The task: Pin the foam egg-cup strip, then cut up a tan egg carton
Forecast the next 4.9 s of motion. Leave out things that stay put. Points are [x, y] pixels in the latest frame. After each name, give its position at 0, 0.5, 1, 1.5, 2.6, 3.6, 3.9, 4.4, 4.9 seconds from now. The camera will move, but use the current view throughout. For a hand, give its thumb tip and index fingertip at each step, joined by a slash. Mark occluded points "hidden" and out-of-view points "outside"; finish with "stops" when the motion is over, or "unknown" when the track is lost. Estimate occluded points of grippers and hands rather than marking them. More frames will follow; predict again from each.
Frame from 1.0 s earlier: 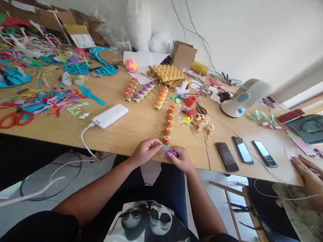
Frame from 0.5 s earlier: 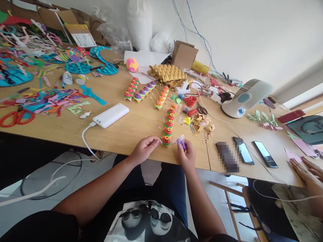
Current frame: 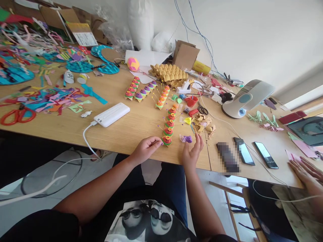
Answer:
left hand: [161, 142]/[162, 144] [165, 147]/[165, 150] [159, 142]/[164, 145] [165, 147]/[166, 150] stops
right hand: [188, 143]/[194, 133] [164, 150]/[163, 145] [173, 147]/[171, 153] [169, 147]/[167, 147] [169, 148]/[168, 141] [171, 147]/[169, 147] [169, 149]/[168, 140] [173, 145]/[169, 145] [169, 148]/[168, 147]

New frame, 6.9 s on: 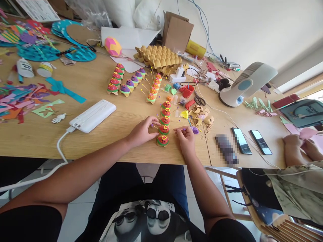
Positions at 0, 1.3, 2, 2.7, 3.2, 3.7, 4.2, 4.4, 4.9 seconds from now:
purple-tipped toothpick: [176, 130] [170, 131] stops
right hand: [177, 129]/[179, 130] [172, 130]/[174, 131] [172, 129]/[174, 131] [172, 130]/[174, 131] [171, 130]/[174, 131] [171, 130]/[173, 131] [171, 130]/[172, 132] [169, 132]/[170, 133] [171, 132]/[172, 132]

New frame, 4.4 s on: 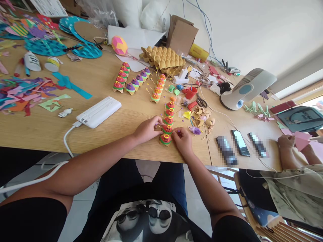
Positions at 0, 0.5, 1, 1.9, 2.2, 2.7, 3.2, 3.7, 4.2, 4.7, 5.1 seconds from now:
right hand: [172, 131]/[173, 132] [174, 131]/[176, 132] [176, 130]/[177, 131] [178, 130]/[180, 131] [177, 130]/[179, 131] [176, 130]/[178, 132] stops

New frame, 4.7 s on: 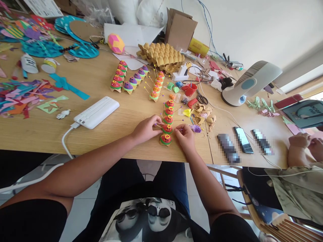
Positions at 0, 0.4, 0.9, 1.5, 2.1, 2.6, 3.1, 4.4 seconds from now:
left hand: [163, 132]/[160, 124] [163, 131]/[160, 124] [163, 131]/[160, 123] [161, 130]/[160, 122] [160, 129]/[161, 122] [160, 130]/[161, 123] [156, 127]/[159, 121] [164, 105]/[164, 100]
right hand: [175, 129]/[177, 129] [175, 129]/[176, 131] [177, 129]/[181, 122] [195, 112]/[193, 109] [183, 106]/[183, 103] [180, 102]/[182, 103] [178, 100]/[179, 103] [176, 101]/[178, 104]

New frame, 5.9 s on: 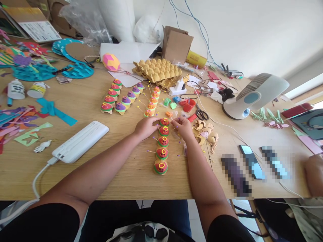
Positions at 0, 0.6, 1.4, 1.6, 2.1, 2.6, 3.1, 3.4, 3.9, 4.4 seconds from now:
left hand: [160, 125]/[161, 119] [160, 126]/[162, 119] [160, 126]/[162, 119] [160, 126]/[162, 119] [160, 126]/[162, 119] [160, 126]/[162, 119] [159, 126]/[162, 119] [154, 124]/[158, 119] [148, 114]/[149, 116] [138, 123]/[139, 124]
right hand: [171, 120]/[173, 122] [170, 121]/[174, 123] [170, 120]/[172, 121] [169, 120]/[173, 122] [169, 122]/[171, 122] [169, 122]/[172, 123] [177, 122]/[178, 114] [184, 119]/[187, 113] [205, 119]/[206, 113] [225, 116]/[228, 110]

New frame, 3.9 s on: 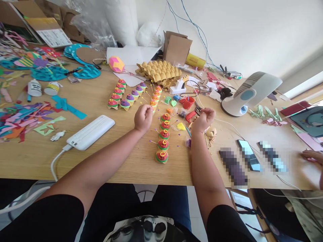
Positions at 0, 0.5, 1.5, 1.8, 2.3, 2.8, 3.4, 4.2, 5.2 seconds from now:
small clear bag of purple clay: [189, 143] [189, 143] [197, 137] [175, 126] [164, 137] [162, 139] [161, 139] [168, 136] [189, 124]
left hand: [151, 108]/[152, 111] [142, 117]/[142, 118] [142, 121]/[143, 121] [148, 127]/[148, 125] [157, 138]/[159, 136] [158, 139]/[160, 137] [158, 139]/[160, 138] [152, 134]/[154, 134] [146, 127]/[150, 131]
right hand: [203, 113]/[204, 108] [221, 109]/[223, 103] [189, 138]/[195, 131] [167, 134]/[170, 116] [160, 146]/[160, 129] [163, 144]/[159, 136] [162, 145]/[160, 138] [167, 140]/[166, 134] [192, 119]/[190, 118]

